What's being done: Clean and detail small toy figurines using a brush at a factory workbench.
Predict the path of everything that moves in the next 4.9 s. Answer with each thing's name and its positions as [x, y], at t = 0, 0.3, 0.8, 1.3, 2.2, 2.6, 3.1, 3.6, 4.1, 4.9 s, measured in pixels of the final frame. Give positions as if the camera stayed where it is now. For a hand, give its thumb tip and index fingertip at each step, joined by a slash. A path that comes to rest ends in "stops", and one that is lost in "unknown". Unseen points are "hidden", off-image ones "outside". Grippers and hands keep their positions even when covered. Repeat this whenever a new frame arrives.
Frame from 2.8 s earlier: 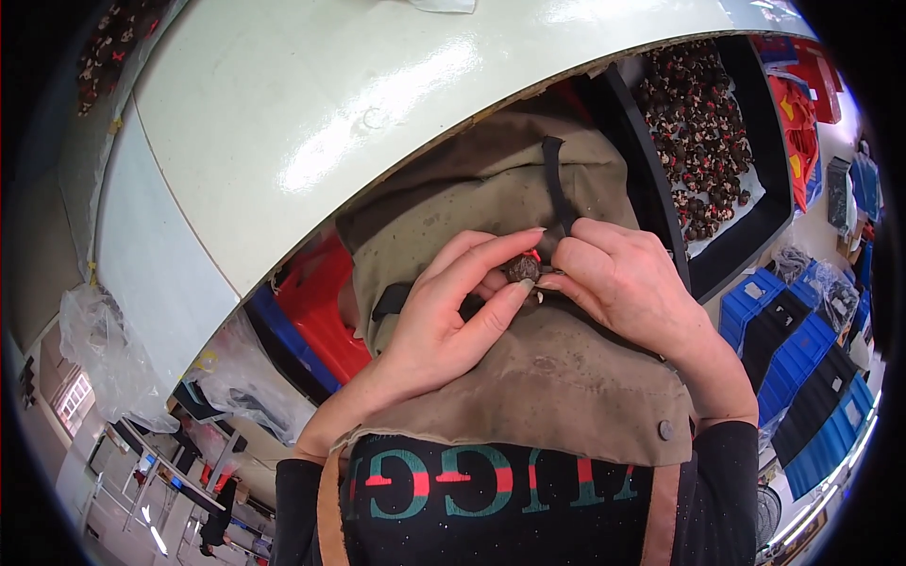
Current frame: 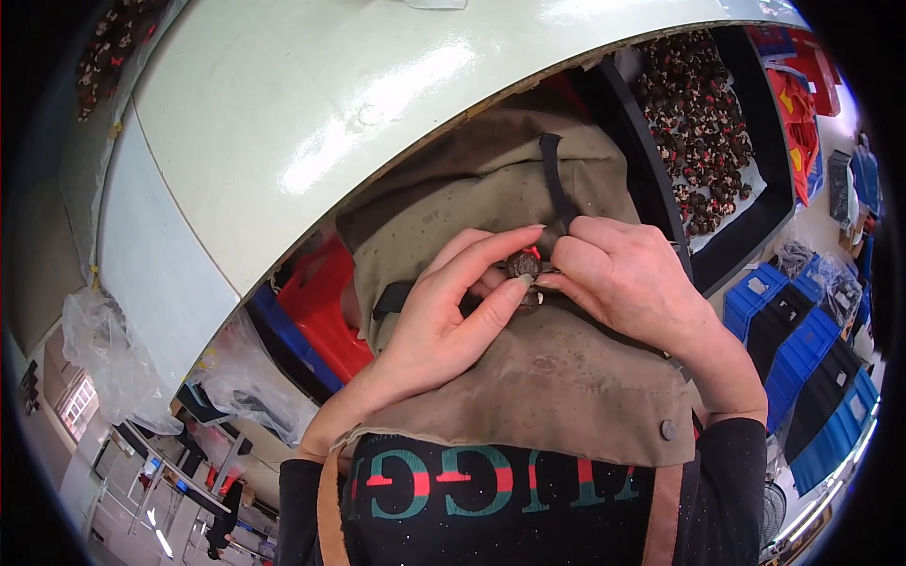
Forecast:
brown doll figurine with red bow: hidden [526, 269] [553, 261] [572, 259] [553, 259] [549, 256] stops
black craft knife: [551, 267] [553, 266] [646, 220] [624, 248] [583, 267] [579, 262] stops
right hand: [554, 282]/[579, 266] [554, 278]/[581, 266] [600, 238]/[607, 208] [570, 284]/[574, 232] [575, 278]/[587, 264] stops

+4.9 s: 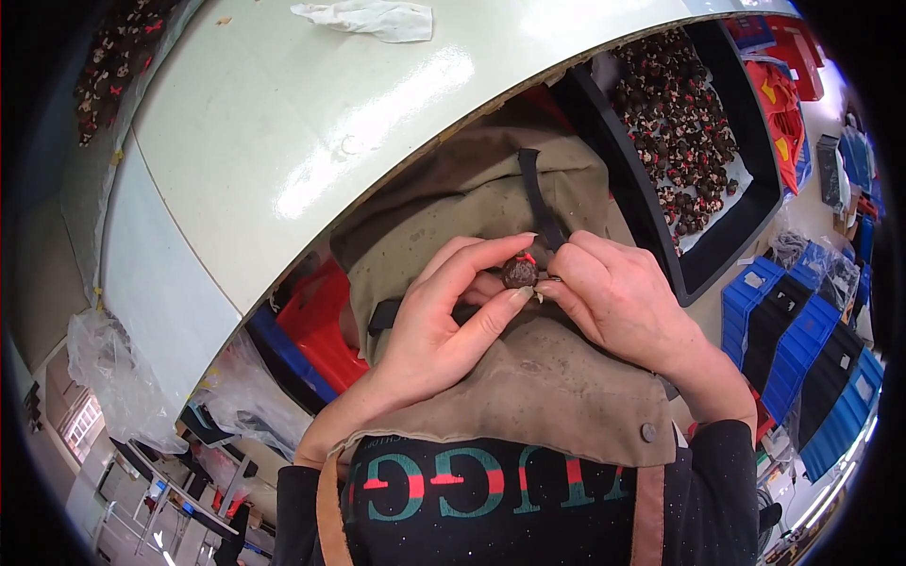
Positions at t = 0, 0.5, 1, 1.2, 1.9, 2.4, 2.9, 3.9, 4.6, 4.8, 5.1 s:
brown doll figurine with red bow: [520, 273] [519, 275] [520, 273] [517, 274] [529, 265] [486, 288] [493, 293] [507, 302] [486, 270] stops
black craft knife: [549, 276] [549, 277] [548, 275] [546, 276] [635, 245] hidden hidden hidden hidden [755, 200] [737, 237]
red-handled brush: hidden hidden hidden hidden hidden hidden hidden hidden hidden [642, 188] [631, 228]
left hand: [515, 297]/[524, 242] [514, 298]/[522, 243] [515, 296]/[526, 241] [512, 297]/[523, 242] [529, 282]/[541, 221] [477, 260]/[514, 270] [463, 256]/[509, 263] [511, 268]/[537, 259] [511, 293]/[519, 229] [508, 282]/[514, 219] [516, 286]/[516, 216]

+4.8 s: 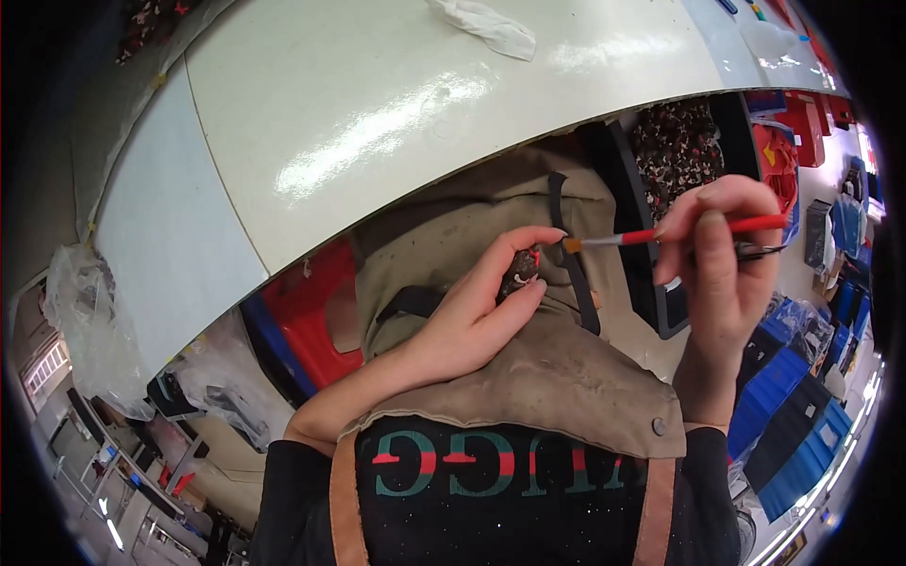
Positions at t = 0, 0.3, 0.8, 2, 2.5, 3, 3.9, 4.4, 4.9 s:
brown doll figurine with red bow: [522, 269] [527, 274] [526, 276] [526, 279] [524, 282] [515, 282] [521, 282] [497, 263] [494, 254]
black craft knife: [750, 252] [734, 275] [713, 286] [702, 275] [701, 282] [711, 255] [718, 240] [715, 229] [676, 251]
red-handled brush: [677, 232] [660, 259] [656, 255] [635, 266] [635, 268] [643, 245] [649, 239] [652, 231] [648, 248]
left hand: [541, 289]/[552, 237] [550, 294]/[555, 234] [553, 302]/[553, 235] [548, 302]/[553, 233] [548, 305]/[550, 235] [549, 315]/[549, 249] [552, 302]/[554, 248] [479, 222]/[532, 230] [466, 212]/[530, 231]
right hand: [708, 217]/[709, 188] [695, 246]/[693, 216] [673, 248]/[678, 219] [649, 249]/[653, 224] [658, 250]/[662, 224] [670, 222]/[672, 193] [679, 210]/[681, 177] [684, 201]/[674, 169] [635, 227]/[628, 215]

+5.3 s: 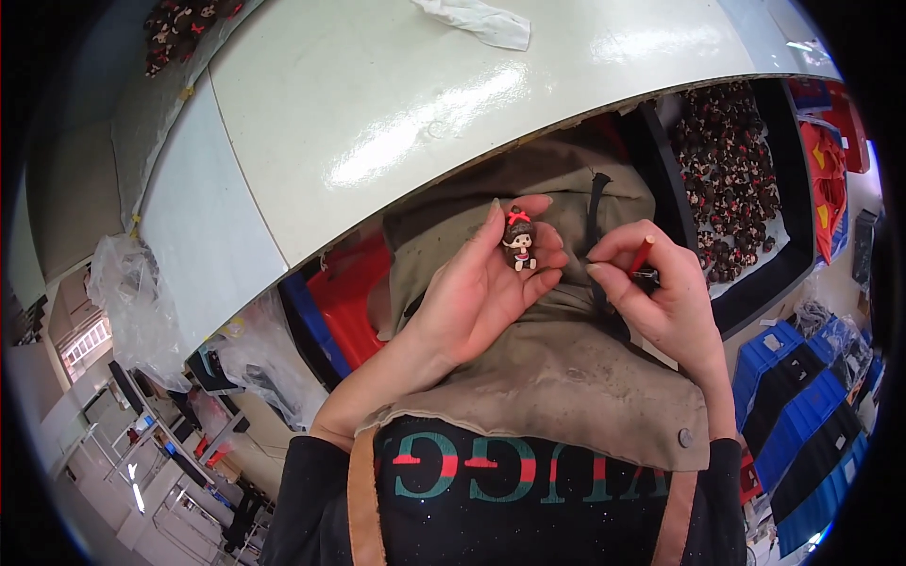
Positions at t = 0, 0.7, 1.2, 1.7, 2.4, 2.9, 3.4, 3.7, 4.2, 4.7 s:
brown doll figurine with red bow: [520, 241] [530, 241] [539, 242] [549, 243] [641, 224] hidden hidden hidden hidden hidden
black craft knife: [646, 277] [601, 281] [609, 277] [626, 269] [701, 265] hidden hidden hidden hidden hidden
red-handled brush: [641, 256] [585, 257] [597, 259] [618, 250] hidden hidden hidden hidden hidden hidden
left hand: [484, 206]/[540, 204] [498, 203]/[558, 200] [506, 207]/[554, 200] [524, 221]/[560, 204] [614, 225]/[624, 197] [392, 159]/[376, 92] [317, 117]/[308, 110] [317, 133]/[299, 128] [324, 151]/[308, 120] [285, 52]/[267, 20]
right hand: [598, 272]/[603, 255] [555, 277]/[560, 258] [562, 277]/[568, 253] [577, 280]/[586, 245] [657, 266]/[662, 245] unknown

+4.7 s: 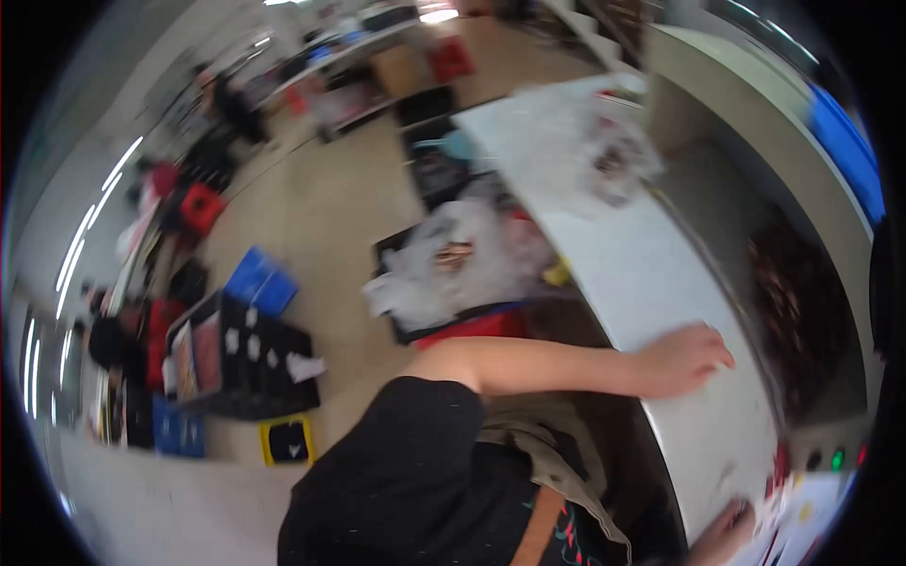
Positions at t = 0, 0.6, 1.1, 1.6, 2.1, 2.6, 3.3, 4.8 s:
brown doll figurine with red bow: hidden hidden hidden hidden hidden hidden [656, 458] [634, 481]
left hand: [705, 370]/[723, 364] [694, 338]/[699, 338] [693, 341]/[697, 342] [724, 342]/[733, 336] [786, 252]/[791, 243] [818, 258]/[818, 247] [654, 469]/[678, 456] [632, 483]/[640, 474]
right hand: [740, 500]/[749, 498] [734, 475]/[741, 475] [717, 488]/[720, 488] [686, 475]/[694, 474] [670, 478]/[678, 479] [667, 458]/[676, 459] [654, 491]/[673, 481] [630, 495]/[643, 491]

